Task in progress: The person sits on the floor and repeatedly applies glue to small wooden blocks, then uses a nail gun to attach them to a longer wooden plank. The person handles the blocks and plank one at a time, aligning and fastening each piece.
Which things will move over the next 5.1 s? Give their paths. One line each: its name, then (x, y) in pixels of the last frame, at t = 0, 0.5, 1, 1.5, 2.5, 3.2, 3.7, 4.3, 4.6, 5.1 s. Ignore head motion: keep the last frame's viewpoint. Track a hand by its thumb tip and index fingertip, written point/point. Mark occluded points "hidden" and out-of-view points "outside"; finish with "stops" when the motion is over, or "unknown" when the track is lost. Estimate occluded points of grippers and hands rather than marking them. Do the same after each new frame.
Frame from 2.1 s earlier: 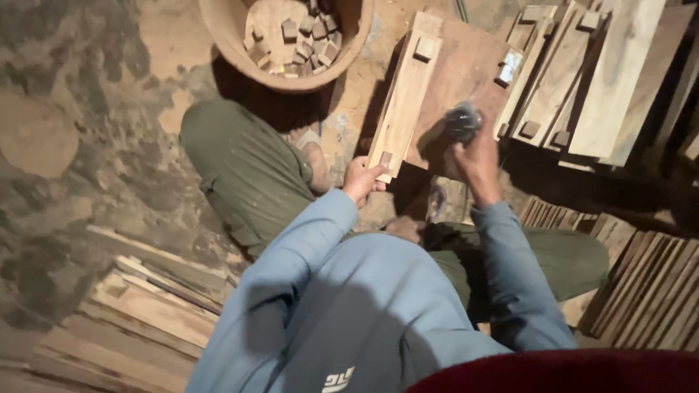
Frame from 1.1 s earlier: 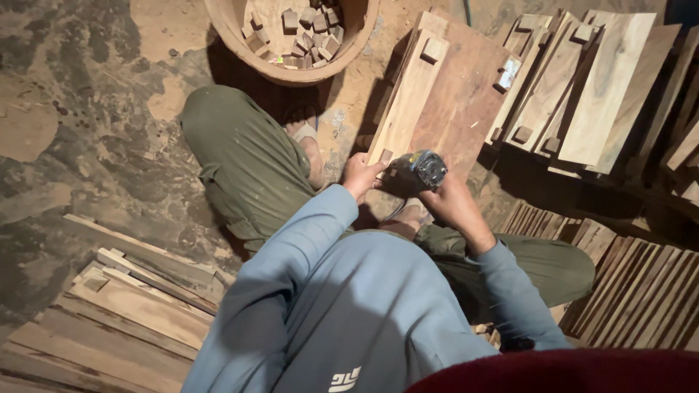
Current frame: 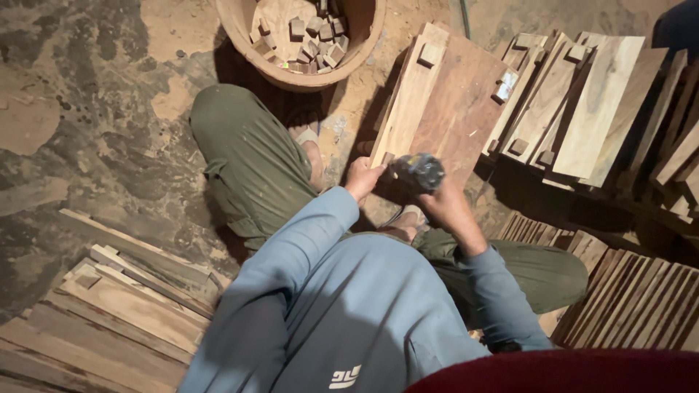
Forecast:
blue pneumatic nail gun: (421, 174) (452, 137) stops
wooden plank with two blocks: (410, 104) (404, 104) (407, 108) (638, 373) hidden hidden hidden hidden hidden hidden
glue-coated dark wooden block: (501, 94) (501, 94) (501, 94) (501, 94) (503, 90) (505, 97) (462, 119) (411, 146) (406, 164) (409, 156)
left hand: (388, 161)/(388, 165) (389, 163)/(387, 167) (381, 168)/(378, 166) (372, 167)/(372, 165) (383, 165)/(366, 145) (387, 169)/(371, 145) (387, 170)/(373, 144) (384, 176)/(365, 151) (385, 173)/(370, 148) (389, 173)/(372, 145)
right hand: (418, 189)/(424, 161) (441, 141)/(457, 104) (402, 129)/(402, 125) (572, 334)/(579, 334) (506, 71)/(545, 65) (505, 81)/(532, 80) unknown

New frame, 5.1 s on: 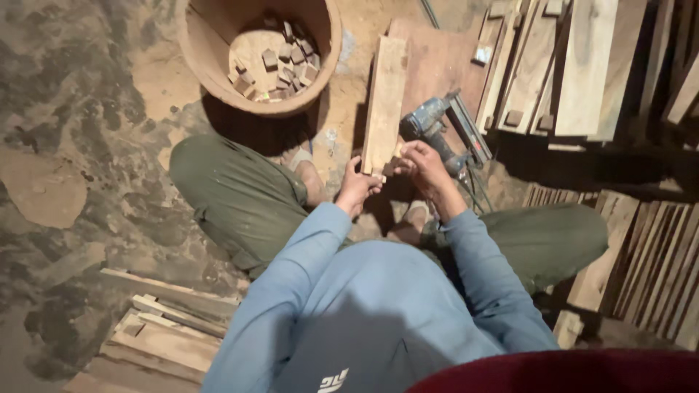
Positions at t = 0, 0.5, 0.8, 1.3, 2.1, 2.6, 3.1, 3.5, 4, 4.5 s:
blue pneumatic nail gun: (441, 127) (441, 127) (441, 127) (441, 127) (436, 120) (436, 142) (407, 159) (400, 155) (399, 162) (422, 136)
glue-coated dark wooden block: (398, 154) (380, 158) (379, 161) (379, 161) (380, 164) (383, 162) stops
left hand: (383, 175)/(363, 152) (382, 177)/(367, 153) (384, 176)/(367, 154) (380, 168)/(365, 155) (378, 164)/(364, 156) (380, 162)/(367, 156) stops
right hand: (397, 144)/(397, 143) (371, 154)/(385, 149) (373, 159)/(380, 148) (378, 161)/(380, 151) (415, 141)/(443, 108) (430, 161)/(444, 129) (407, 175)/(412, 148) (405, 174)/(406, 147) (399, 176)/(406, 152) (420, 152)/(438, 113)

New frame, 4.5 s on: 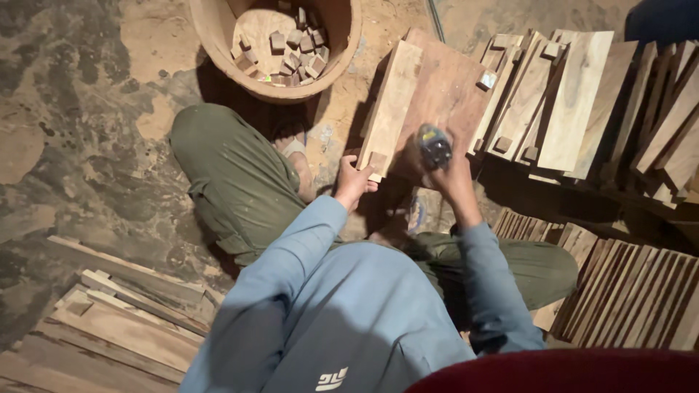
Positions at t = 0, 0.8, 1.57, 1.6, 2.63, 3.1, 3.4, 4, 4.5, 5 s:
blue pneumatic nail gun: (434, 147) (456, 138) (456, 138) (456, 138) (456, 138) (456, 138) (456, 138) (456, 138) (456, 138) (445, 138)
light wooden plank: (391, 109) (392, 82) (391, 111) (388, 112) (392, 115) (395, 108) stops
glue-coated dark wooden block: (377, 162) hidden (412, 64) (407, 64) (419, 71) (422, 67) stops
glue-coated pale wooden block: (487, 81) (487, 81) (487, 81) (487, 81) (441, 113) (389, 160) (375, 157) stops
small wooden spacer block: (375, 178) (339, 136) (366, 184) (366, 185) (360, 181) (362, 175) stops
left hand: (376, 162)/(360, 154) (349, 136)/(333, 117) (373, 172)/(363, 166) (373, 172)/(363, 167) (366, 179)/(356, 163) (366, 172)/(357, 153) (369, 169)/(360, 151) (367, 170)/(358, 152) (369, 161)/(359, 154) (369, 161)/(357, 154)
right hand: (420, 162)/(443, 127) (383, 80)/(377, 73) (398, 92)/(426, 59) (406, 88)/(435, 56) (438, 120)/(447, 103) (382, 160)/(390, 156) (368, 150)/(381, 150) (364, 156)/(370, 147) (365, 158)/(374, 150) (419, 151)/(444, 126)

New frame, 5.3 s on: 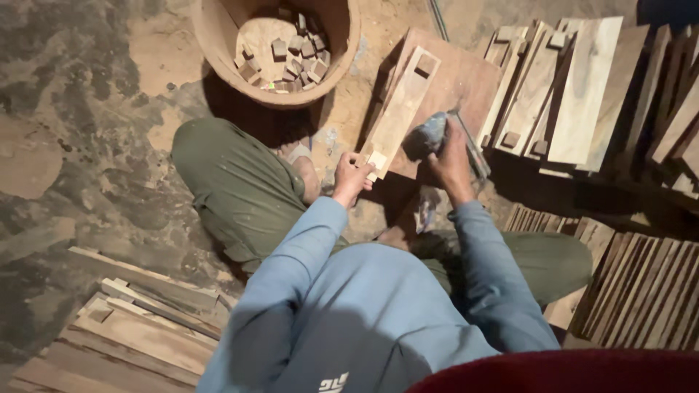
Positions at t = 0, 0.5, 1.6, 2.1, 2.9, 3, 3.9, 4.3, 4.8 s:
blue pneumatic nail gun: (439, 136) (409, 157) (406, 162) (441, 126) (454, 135) stops
light wooden plank: (400, 112) (401, 107) (400, 105) (397, 107) (478, 71) (569, 162) outside outside hidden
glue-coated dark wooden block: (426, 64) (426, 65) (423, 61) (420, 58) (522, 9) hidden hidden hidden hidden
glue-coated pale wooden block: (378, 160) (378, 158) (377, 155) (378, 157) (427, 157) (489, 197) outside outside hidden
small wooden spacer block: (372, 177) hidden hidden (374, 174) (383, 180) (383, 178) (366, 185) (361, 187) (408, 194)
pair of wooden planks: hidden hidden hidden hidden (615, 287) (615, 287) (582, 268) (576, 271) (592, 247)
left hand: (374, 163)/(363, 157) (375, 163)/(364, 159) (376, 158)/(362, 154) (377, 158)/(363, 153) (373, 168)/(371, 154) (372, 165)/(372, 158) (359, 168)/(355, 166) (357, 171)/(351, 169) (400, 183)/(403, 174)
right hand: (432, 149)/(452, 110) (413, 181)/(416, 149) (409, 185)/(411, 161) (437, 144)/(454, 107) (448, 144)/(450, 135) (512, 197)/(512, 192) (538, 281)/(589, 296) (528, 289)/(568, 296) (526, 293)/(570, 274)

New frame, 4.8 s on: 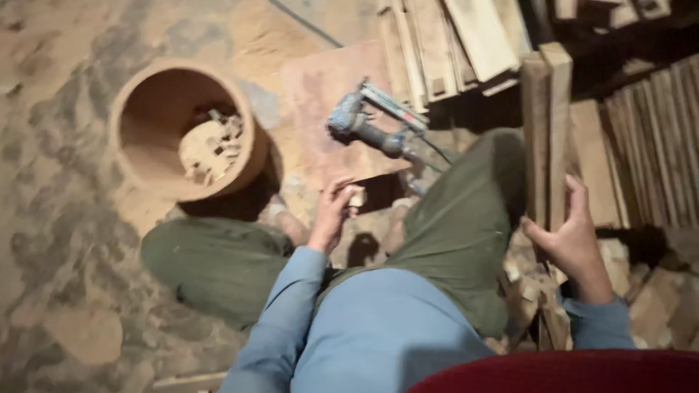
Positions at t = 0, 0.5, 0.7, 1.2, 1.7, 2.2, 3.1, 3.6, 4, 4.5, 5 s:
small wooden spacer block: (356, 198) (337, 205) (336, 200) (332, 189) (328, 177) stops
pair of wooden planks: (546, 142) (319, 161) (314, 167) (314, 153) (312, 139) stops
handful of small wooden blocks: hidden hidden hidden hidden hidden hidden hidden hidden (219, 116) (227, 126) (202, 110)
left hand: (350, 190)/(352, 181) (333, 178)/(340, 179) (334, 177)/(334, 180) (312, 163)/(304, 165) (340, 179)/(330, 168) (187, 115)/(187, 121) (216, 144)/(217, 132) (232, 127)/(220, 119) (224, 107)/(210, 108) (237, 116)/(218, 116) (197, 111)/(195, 95)
right hand: (522, 222)/(555, 178) (346, 204)/(356, 166) (341, 215)/(357, 173) (343, 191)/(337, 192) (371, 191)/(372, 186) (546, 149)/(550, 159) unknown

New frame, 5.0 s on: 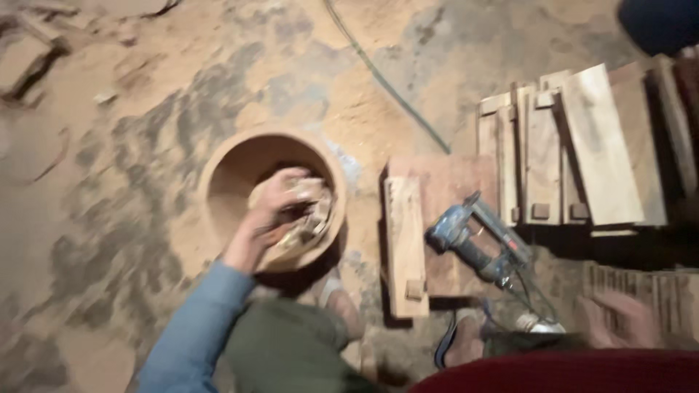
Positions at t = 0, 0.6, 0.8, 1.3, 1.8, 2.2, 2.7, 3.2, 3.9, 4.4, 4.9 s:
handful of small wooden blocks: (306, 191) (401, 230) (393, 229) (413, 241) (435, 285) (438, 292) (447, 299) (451, 306) (467, 329) (464, 329) (508, 361)
small pale wooden block: hidden hidden hidden hidden (471, 278) (473, 294) (474, 299) (467, 303) (485, 331) hidden hidden
left hand: (303, 193)/(301, 173) (390, 223)/(402, 210) (375, 207)/(400, 202) (406, 213)/(426, 210) (421, 255)/(440, 272) (439, 285)/(438, 282) (456, 309)/(448, 286) (460, 316)/(453, 293) (470, 330)/(466, 309) (477, 344)/(462, 295) (484, 371)/(500, 329)
right hand: (568, 296)/(612, 283) (433, 228)/(446, 196) (445, 181)/(459, 158) (437, 248)/(445, 228) (463, 286)/(478, 273) (473, 297)/(483, 289) (475, 306)/(483, 295) (469, 311)/(476, 299) (464, 350)/(473, 312) (477, 357)/(484, 334) (589, 326)/(600, 330)

